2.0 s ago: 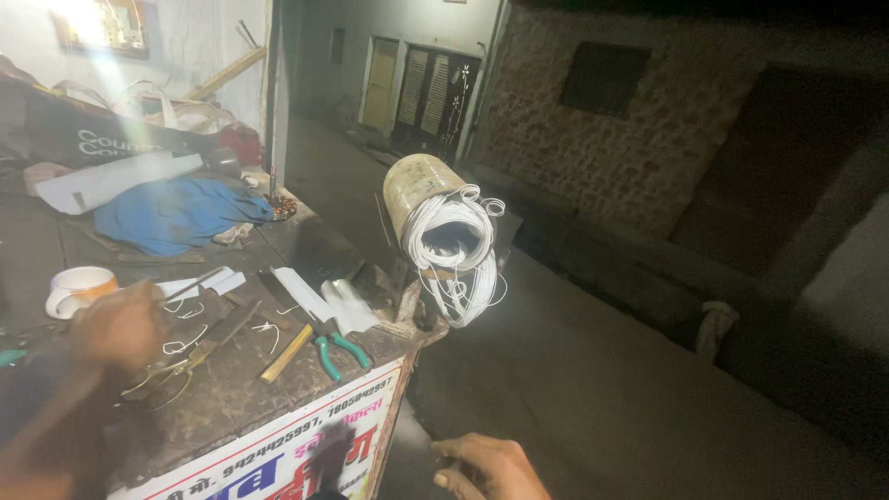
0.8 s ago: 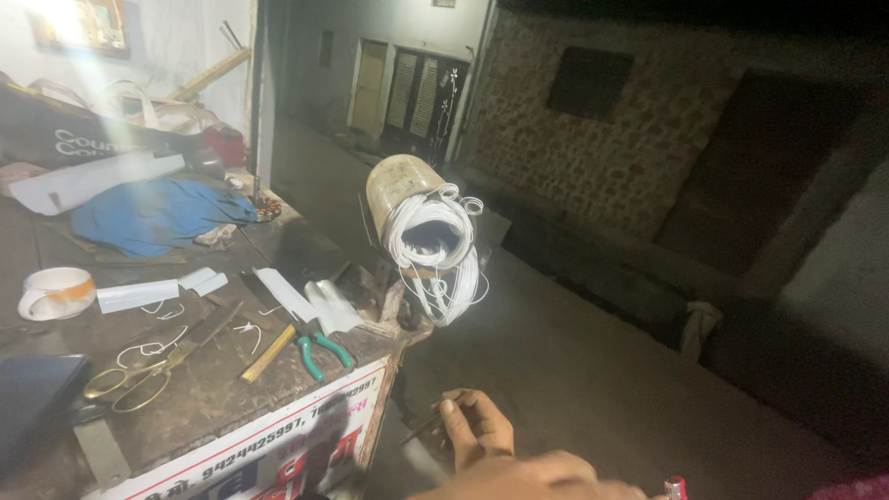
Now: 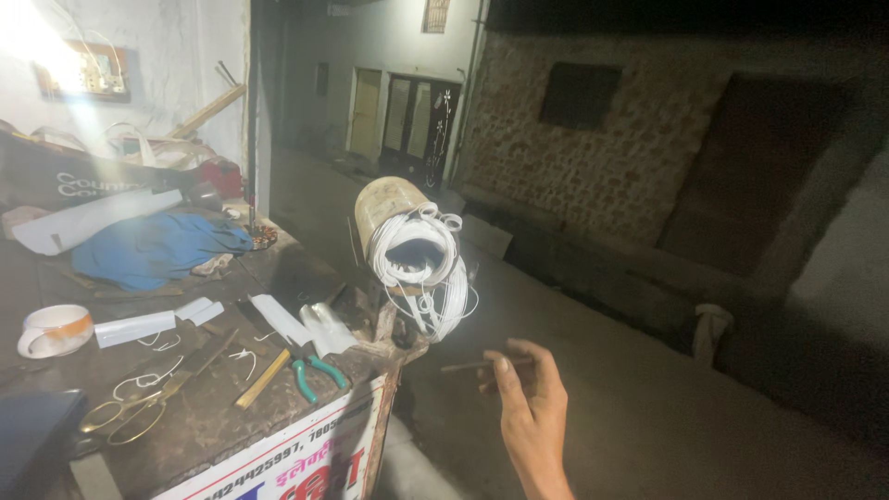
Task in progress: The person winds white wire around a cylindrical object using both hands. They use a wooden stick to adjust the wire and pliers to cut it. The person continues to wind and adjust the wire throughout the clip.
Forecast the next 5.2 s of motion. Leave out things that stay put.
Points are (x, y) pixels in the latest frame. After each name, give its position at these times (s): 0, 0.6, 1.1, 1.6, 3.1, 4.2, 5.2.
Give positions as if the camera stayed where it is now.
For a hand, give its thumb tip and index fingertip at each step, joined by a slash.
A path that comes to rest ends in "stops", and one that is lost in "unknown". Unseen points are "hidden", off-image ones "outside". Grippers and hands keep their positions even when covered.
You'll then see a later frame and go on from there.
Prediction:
thin wooden stick: (485, 364) (460, 315) (463, 316) (455, 283) hidden hidden hidden
left hand: outside/(510, 461) (450, 475)/(462, 414) (410, 453)/(419, 387) (419, 349)/(418, 284) (425, 320)/(411, 314) (428, 317)/(417, 309) (438, 313)/(424, 305)
right hand: (501, 362)/(506, 344) (486, 330)/(482, 314) (486, 328)/(481, 313) (485, 320)/(474, 295) (467, 289)/(444, 269) (454, 275)/(436, 258) (444, 249)/(479, 231)

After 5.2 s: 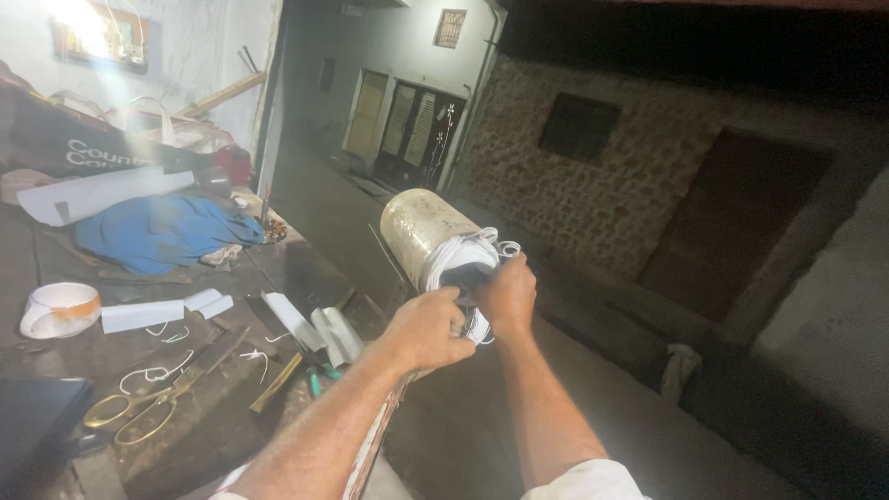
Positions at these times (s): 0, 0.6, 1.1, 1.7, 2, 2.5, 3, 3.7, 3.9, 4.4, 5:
thin wooden stick: hidden hidden hidden hidden hidden hidden (424, 389) (510, 345) (500, 342) (470, 307) (462, 307)
left hand: (467, 345)/(451, 335) (467, 352)/(442, 347) (277, 435)/(279, 428) (116, 377)/(112, 372) (130, 371)/(128, 369) (179, 336)/(178, 341) (393, 385)/(395, 376) (437, 286)/(420, 229) (426, 280)/(422, 228) (414, 272)/(397, 227) (413, 279)/(398, 249)
right hand: (471, 278)/(508, 263) (476, 283)/(512, 265) (497, 364)/(528, 343) (449, 485)/(464, 470) (440, 494)/(456, 476) outside/(433, 477) (446, 409)/(440, 384) (526, 371)/(530, 353) (510, 357)/(513, 343) (484, 331)/(487, 317) (478, 328)/(481, 314)

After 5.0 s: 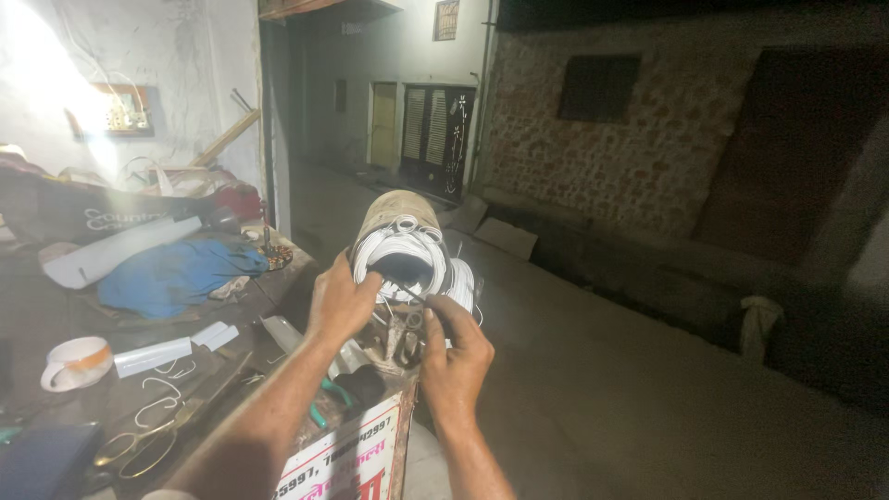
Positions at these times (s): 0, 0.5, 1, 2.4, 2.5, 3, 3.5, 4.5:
thin wooden stick: (413, 294) (404, 287) (384, 289) hidden hidden hidden hidden hidden
left hand: (372, 274)/(357, 247) (367, 273)/(358, 251) (370, 276)/(361, 247) (359, 273)/(349, 252) (359, 269)/(350, 256) (360, 269)/(350, 256) (380, 268)/(358, 281) (371, 256)/(348, 258)
right hand: (431, 313)/(434, 298) (418, 302)/(420, 287) (391, 316)/(392, 295) (372, 292)/(379, 280) (375, 292)/(382, 282) (379, 281)/(379, 276) (374, 302)/(382, 294) (393, 267)/(414, 270)

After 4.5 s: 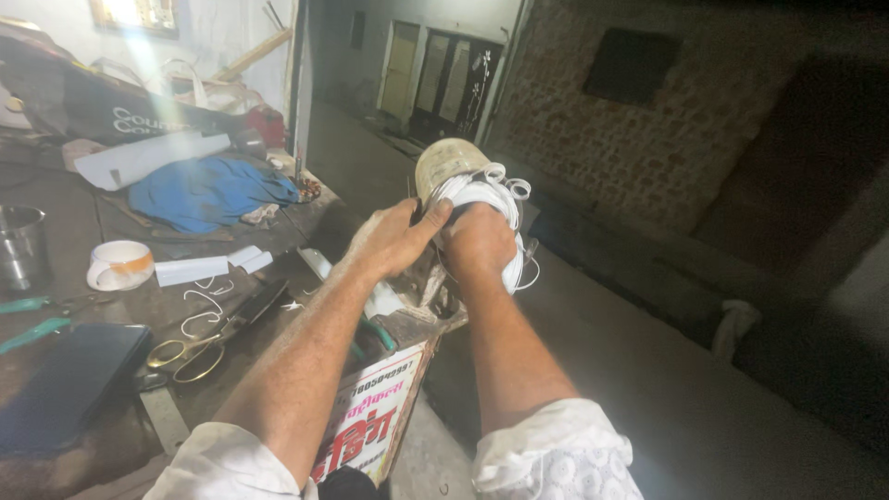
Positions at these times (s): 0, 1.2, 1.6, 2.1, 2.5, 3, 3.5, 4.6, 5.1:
left hand: (446, 205)/(408, 205) (435, 223)/(413, 207) (438, 241)/(427, 209) (437, 256)/(446, 243) (450, 260)/(451, 247) (452, 264)/(449, 249) (445, 254)/(452, 248) (436, 274)/(435, 273) (449, 256)/(420, 191)
right hand: (453, 220)/(470, 226) (504, 249)/(506, 231) (487, 265)/(492, 236) (471, 256)/(460, 239) (475, 259)/(466, 244) (482, 262)/(470, 245) (469, 254)/(474, 245) (473, 252)/(469, 248) (486, 255)/(526, 234)

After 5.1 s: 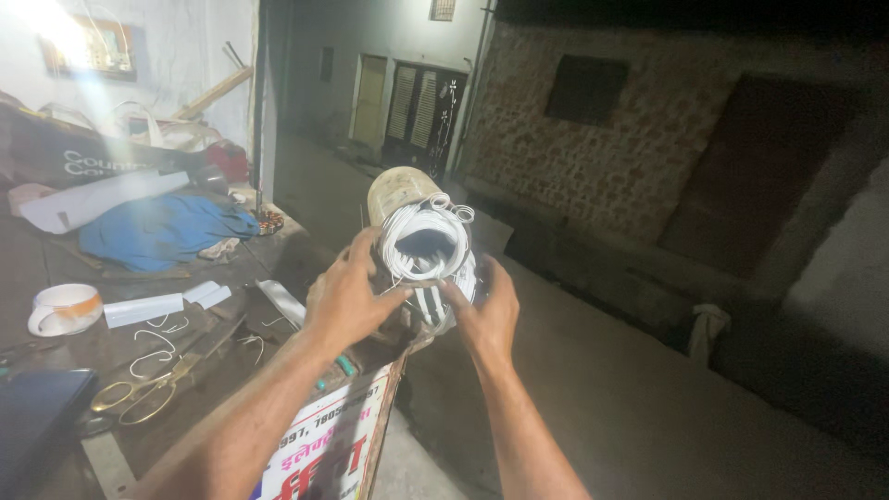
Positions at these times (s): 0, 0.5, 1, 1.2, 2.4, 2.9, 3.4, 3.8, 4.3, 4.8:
left hand: (405, 288)/(374, 227) (421, 283)/(363, 225) (422, 280)/(370, 232) (417, 296)/(368, 238) (414, 311)/(406, 296) (408, 305)/(410, 301) (403, 312)/(401, 303) (414, 297)/(410, 295) (404, 286)/(392, 275) (406, 273)/(403, 240)
right hand: (443, 285)/(481, 263) (429, 273)/(457, 265) (431, 271)/(461, 260) (434, 280)/(466, 266) (430, 314)/(422, 326) (431, 322)/(425, 321) (453, 304)/(446, 301) (421, 308)/(415, 304) (441, 312)/(440, 315) (441, 295)/(443, 260)

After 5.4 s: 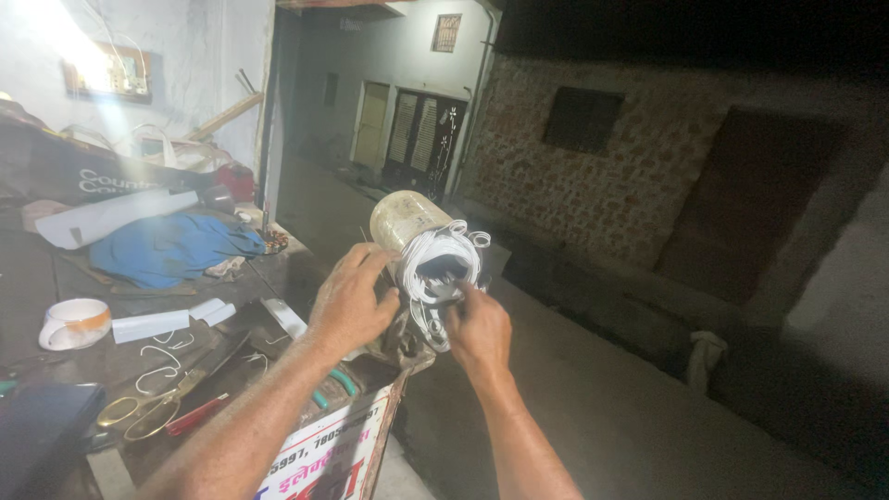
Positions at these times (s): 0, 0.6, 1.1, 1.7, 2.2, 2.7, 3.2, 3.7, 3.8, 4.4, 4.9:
left hand: (394, 293)/(394, 254) (386, 293)/(385, 248) (341, 273)/(326, 239) (368, 296)/(368, 267) (453, 350)/(448, 335) (400, 302)/(405, 289) (376, 297)/(392, 272) (382, 296)/(394, 282) (385, 295)/(397, 282) (397, 296)/(401, 287) (393, 306)/(396, 299)
right hand: (451, 303)/(455, 282) (441, 287)/(478, 272) (521, 285)/(550, 280) (478, 331)/(487, 328) (470, 300)/(477, 295) (430, 314)/(430, 271) (418, 318)/(416, 276) (421, 310)/(418, 287) (424, 309)/(422, 294) (427, 320)/(424, 284) (430, 349)/(435, 316)

